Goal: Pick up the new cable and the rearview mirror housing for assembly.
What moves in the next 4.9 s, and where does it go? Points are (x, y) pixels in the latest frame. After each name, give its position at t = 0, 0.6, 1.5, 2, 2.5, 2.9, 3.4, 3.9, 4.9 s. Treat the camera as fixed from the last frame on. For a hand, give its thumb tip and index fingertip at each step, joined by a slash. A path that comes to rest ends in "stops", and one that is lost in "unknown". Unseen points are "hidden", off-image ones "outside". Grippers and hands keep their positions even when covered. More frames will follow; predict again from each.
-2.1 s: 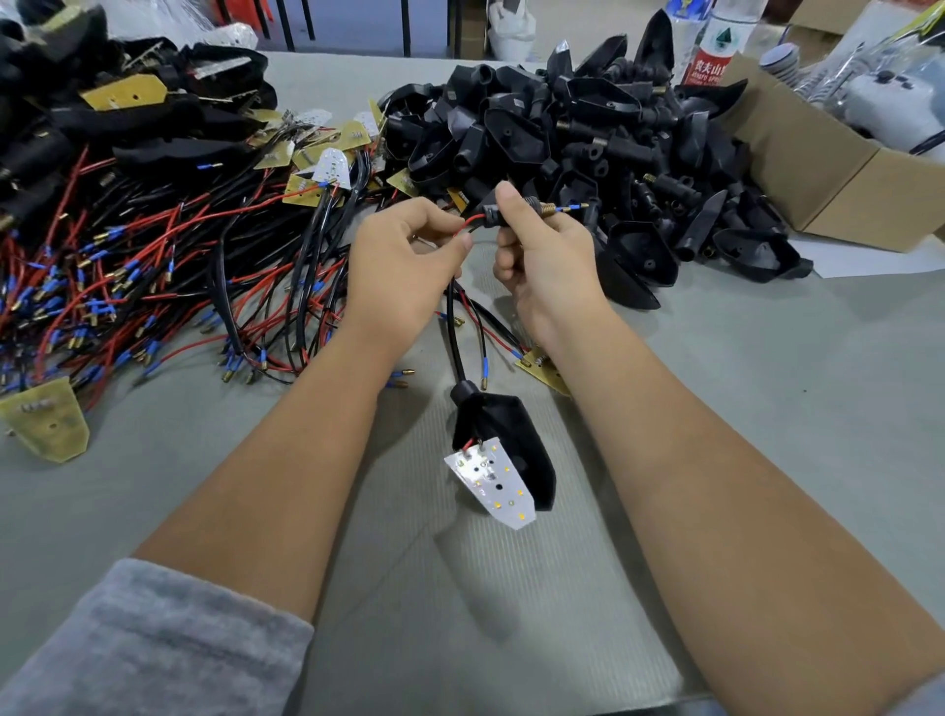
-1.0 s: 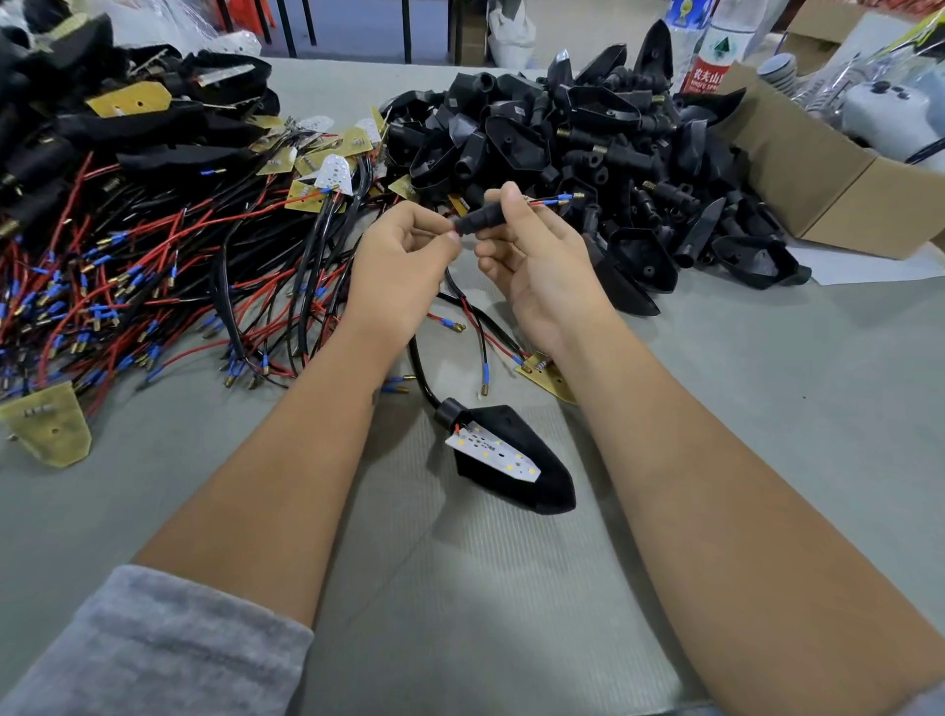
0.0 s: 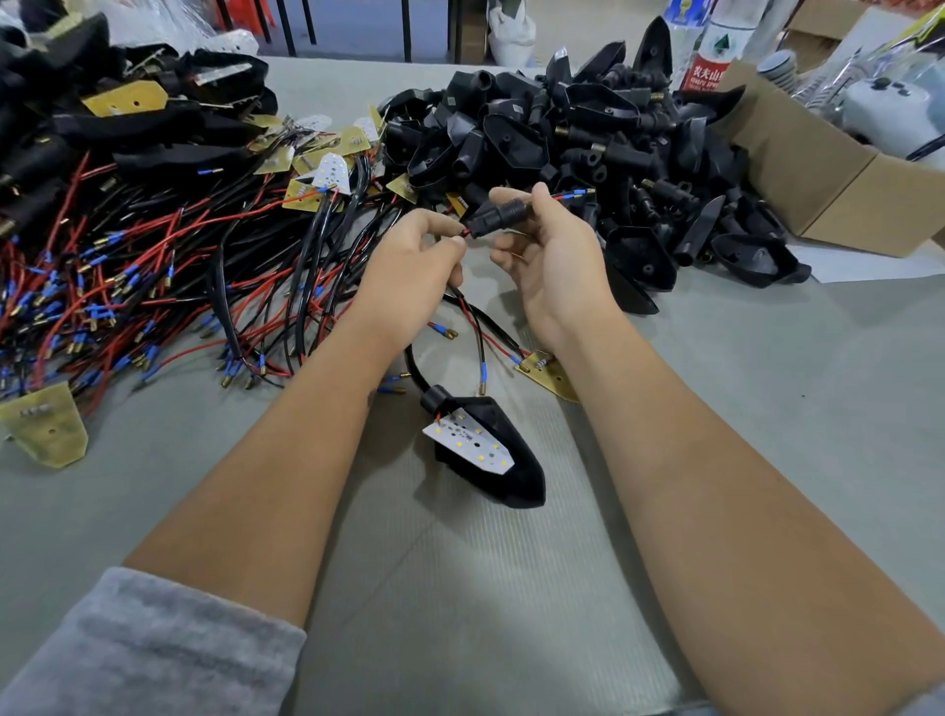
black mirror housing with LED board and cable: (487, 447) (472, 442) (440, 442) (415, 416) (405, 367) (401, 350) (403, 323) (419, 311) (450, 265)
black rubber stalk with threaded bolt: (498, 217) (493, 228) (483, 232) (475, 237) (460, 252) (461, 250) (457, 240) (453, 235) (519, 204)
left hand: (453, 236)/(466, 233) (456, 244)/(466, 250) (470, 227)/(484, 237) (460, 218)/(467, 272) (450, 237)/(457, 287) (451, 237)/(460, 286) (438, 223)/(466, 268) (419, 198)/(455, 206) (446, 239)/(434, 246)
right hand: (535, 193)/(492, 201) (572, 200)/(538, 211) (567, 186)/(532, 204) (569, 182)/(544, 193) (633, 175)/(605, 180) (569, 174)/(542, 186) (566, 175)/(543, 188) (444, 230)/(454, 264) (469, 240)/(491, 217)

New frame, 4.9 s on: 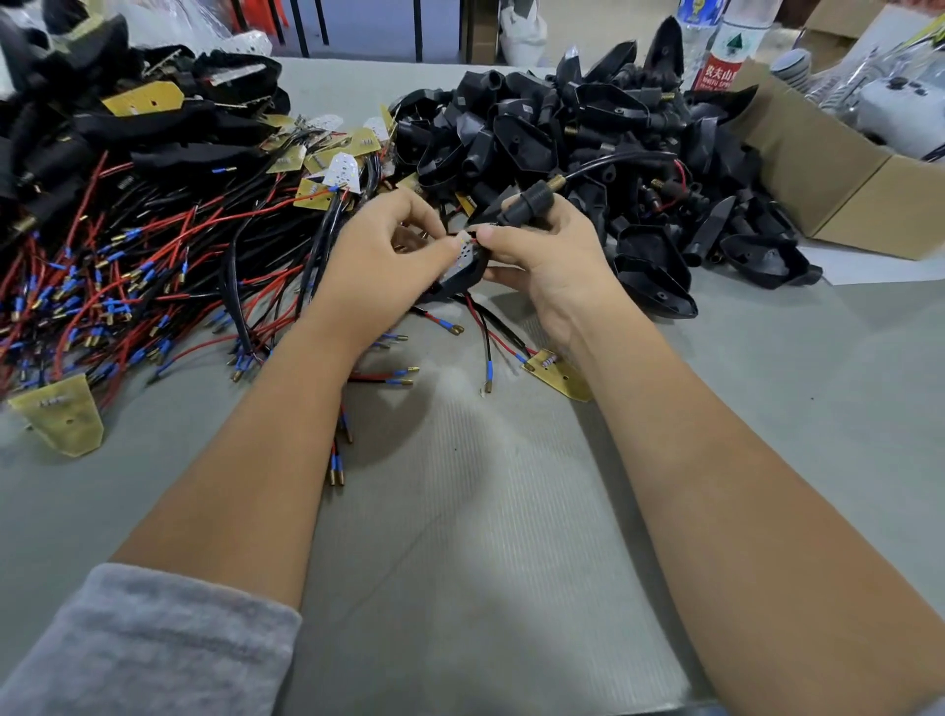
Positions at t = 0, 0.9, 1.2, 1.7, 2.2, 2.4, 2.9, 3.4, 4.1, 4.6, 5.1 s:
black mirror housing with LED board and cable: (458, 263) (461, 239) (459, 241) (454, 228) (453, 219) (441, 226) (386, 213) (108, 57) (5, 71) (24, 93) (24, 93)
black rubber stalk with threaded bolt: (527, 204) (546, 197) (540, 200) (537, 185) (543, 194) (522, 203) (484, 205) (214, 146) (92, 178) (12, 200) (12, 200)
black and red cable with yellow-backed LED board: (499, 325) (499, 325) (499, 325) (499, 325) (499, 325) (499, 325) (499, 325) (499, 325) (499, 325) (499, 325) (477, 281)
left hand: (454, 238)/(442, 244) (451, 229)/(449, 235) (445, 226)/(444, 233) (434, 201)/(421, 223) (442, 196)/(415, 195) (433, 205)/(436, 203) (388, 199)/(385, 195) (135, 34)/(142, 63) (31, 84)/outside (465, 243)/(489, 248) (455, 263)/(450, 291)
right hand: (477, 238)/(499, 216) (499, 229)/(525, 201) (495, 231)/(521, 205) (488, 225)/(516, 195) (493, 219)/(522, 190) (508, 190)/(506, 197) (536, 170)/(544, 175) (273, 235)/(280, 232) (176, 278)/(162, 271) (511, 246)/(526, 268) (505, 289)/(501, 281)

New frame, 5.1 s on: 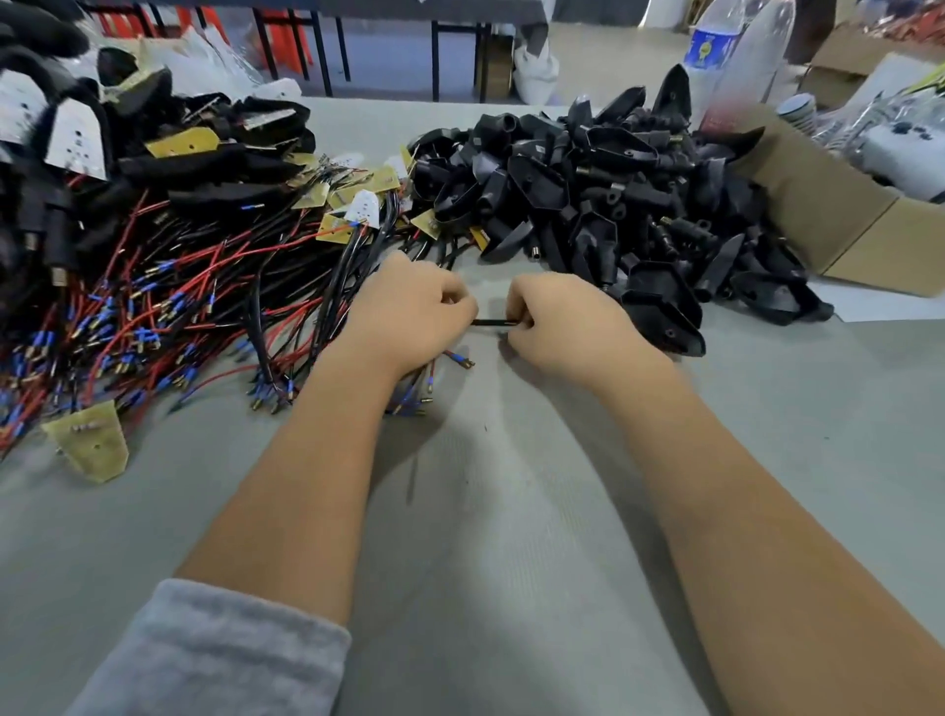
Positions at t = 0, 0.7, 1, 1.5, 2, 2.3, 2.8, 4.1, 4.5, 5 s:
black and red cable with yellow-backed LED board: (495, 322) (552, 217) (522, 236) (579, 244) (621, 227) (653, 218) (641, 237) (650, 237) (663, 231) (645, 239)
black mirror housing shell: hidden hidden hidden hidden hidden hidden (486, 278) (483, 263) (486, 266) (517, 281)
left hand: (470, 297)/(465, 323) (435, 261)/(448, 266) (417, 224)/(424, 241) (492, 261)/(506, 276) (513, 257)/(532, 251) (508, 281)/(516, 291) (494, 270)/(489, 250) (456, 301)/(473, 234) (470, 279)/(470, 232) (497, 260)/(495, 253)
right hand: (519, 323)/(515, 315) (645, 246)/(626, 220) (616, 238)/(612, 239) (678, 259)/(697, 160) (533, 234)/(531, 261) (573, 254)/(566, 276) (569, 235)/(547, 262) (582, 231)/(570, 256) (589, 238)/(584, 242) (568, 239)/(566, 242)

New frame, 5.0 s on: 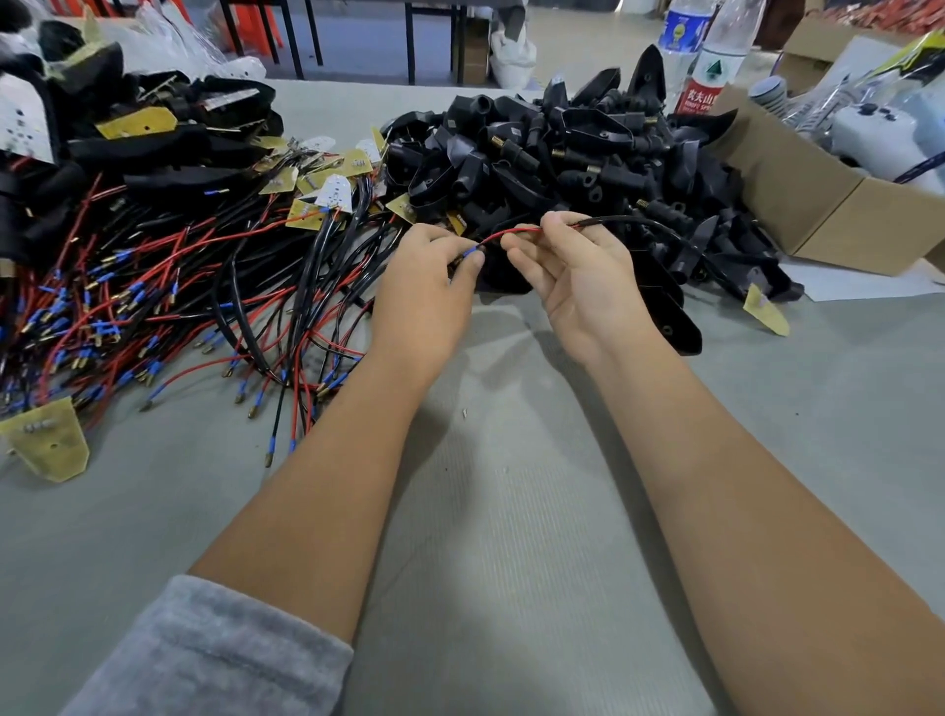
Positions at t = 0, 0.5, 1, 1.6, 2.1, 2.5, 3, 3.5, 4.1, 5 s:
black and red cable with yellow-backed LED board: (620, 220) (625, 225) (631, 223) (620, 239) (575, 239) (540, 211) (472, 238) (445, 230) (393, 231) (386, 211)
black mirror housing shell: (495, 266) (484, 255) (485, 240) (516, 230) (496, 232) (489, 227) (495, 233) (435, 207) (485, 237) (492, 255)
left hand: (473, 244)/(472, 237) (481, 260)/(491, 226) (482, 258)/(463, 222) (487, 233)/(506, 218) (450, 223)/(473, 212) (409, 218)/(444, 202) (435, 222)/(466, 218) (362, 219)/(398, 204) (419, 229)/(444, 227) (434, 233)/(463, 240)
right hand: (545, 221)/(542, 224) (513, 239)/(507, 237) (514, 238)/(509, 236) (509, 245)/(501, 246) (522, 230)/(513, 240) (570, 209)/(555, 214) (515, 237)/(508, 239) (509, 244)/(524, 224) (546, 213)/(536, 244) (515, 241)/(511, 260)

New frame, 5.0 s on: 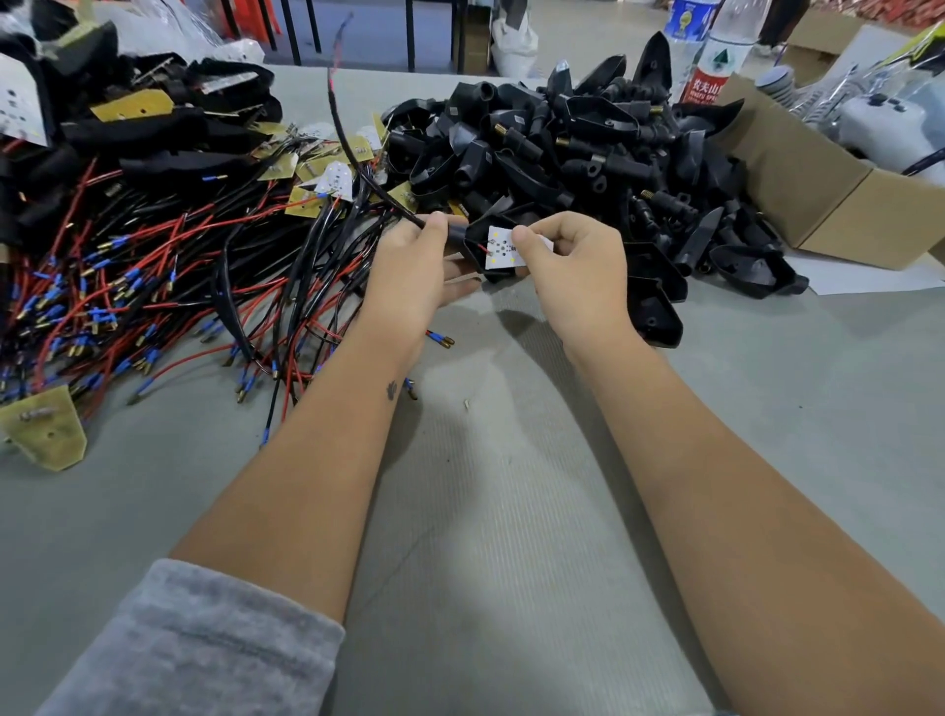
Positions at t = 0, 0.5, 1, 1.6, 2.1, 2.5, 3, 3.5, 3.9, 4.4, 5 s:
black and red cable with yellow-backed LED board: (387, 198) (385, 197) (384, 196) (493, 221) (551, 202) (558, 203) (424, 260) (408, 294) (405, 340) (408, 371) (413, 388)
black mirror housing shell: (495, 244) (481, 258) (476, 275) (498, 372) (503, 339) (508, 340) (522, 406) (560, 411) (555, 395) (539, 405) (532, 410)
black rubber stalk with threaded bolt: (504, 267) (504, 267) (504, 267) (504, 267) (504, 267) (504, 267) (502, 269) (501, 270) (500, 271) (511, 261) (512, 230)
left hand: (436, 221)/(465, 228) (417, 213)/(458, 231) (402, 208)/(447, 227) (523, 270)/(523, 321) (521, 346)/(532, 302) (526, 338)/(523, 256) (364, 186)/(421, 191) (345, 215)/(360, 205) (352, 211)/(372, 202) (436, 218)/(450, 223) (476, 262)/(485, 259)
right hand: (518, 230)/(513, 249) (493, 237)/(510, 267) (467, 250)/(505, 269) (493, 238)/(480, 253) (542, 210)/(531, 222) (550, 213)/(540, 231) (439, 288)/(445, 300) (436, 327)/(449, 344) (515, 258)/(488, 246) (503, 264)/(517, 255) (507, 226)/(500, 245)

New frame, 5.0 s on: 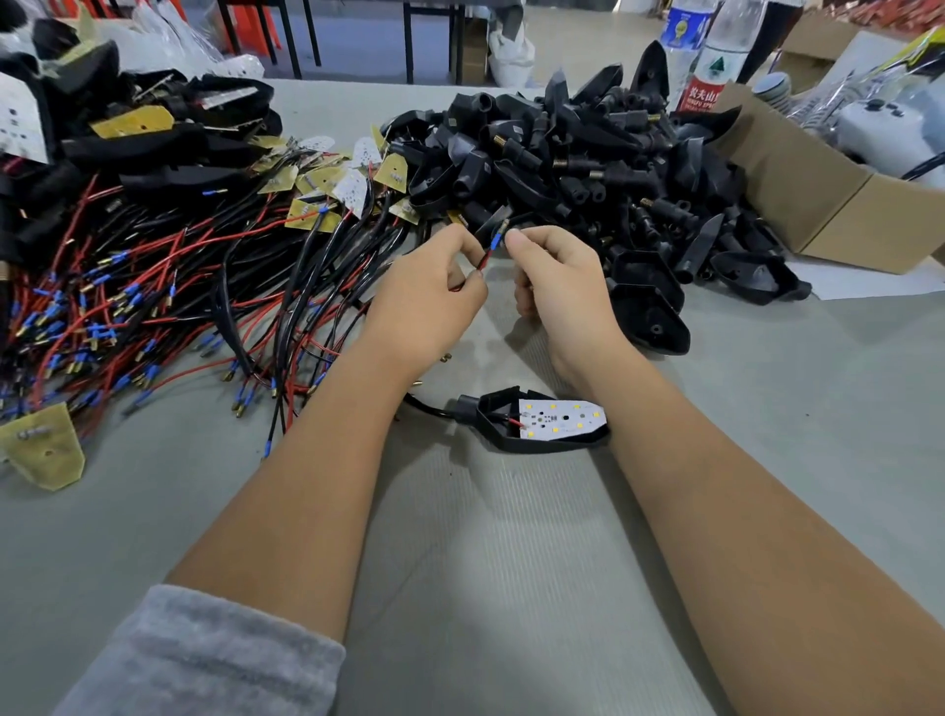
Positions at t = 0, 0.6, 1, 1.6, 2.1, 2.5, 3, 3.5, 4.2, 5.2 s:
black and red cable with yellow-backed LED board: (413, 400) (414, 405) (409, 405) (404, 404) (403, 403) (403, 404) (403, 405) (433, 359) (448, 342) (496, 351)
black mirror housing shell: (534, 421) (533, 445) (537, 452) (538, 452) (537, 451) (537, 452) (535, 468) (540, 494) (536, 503) (533, 512)
black rubber stalk with threaded bolt: (511, 241) (531, 246) (534, 246) (548, 240) (548, 234) (529, 242) (515, 247) (508, 250) (513, 249) (527, 245)
left hand: (475, 273)/(485, 270) (492, 259)/(480, 267) (492, 263)/(501, 267) (453, 233)/(457, 251) (470, 240)/(473, 253) (478, 235)/(481, 246) (441, 260)/(454, 252) (468, 271)/(462, 238) (399, 211)/(431, 195) (485, 252)/(495, 264)
right hand: (507, 236)/(500, 255) (505, 266)/(512, 266) (508, 257)/(509, 255) (544, 226)/(537, 229) (531, 233)/(536, 237) (520, 233)/(519, 241) (501, 249)/(500, 244) (494, 251)/(489, 245) (554, 222)/(506, 235) (563, 228)/(528, 224)

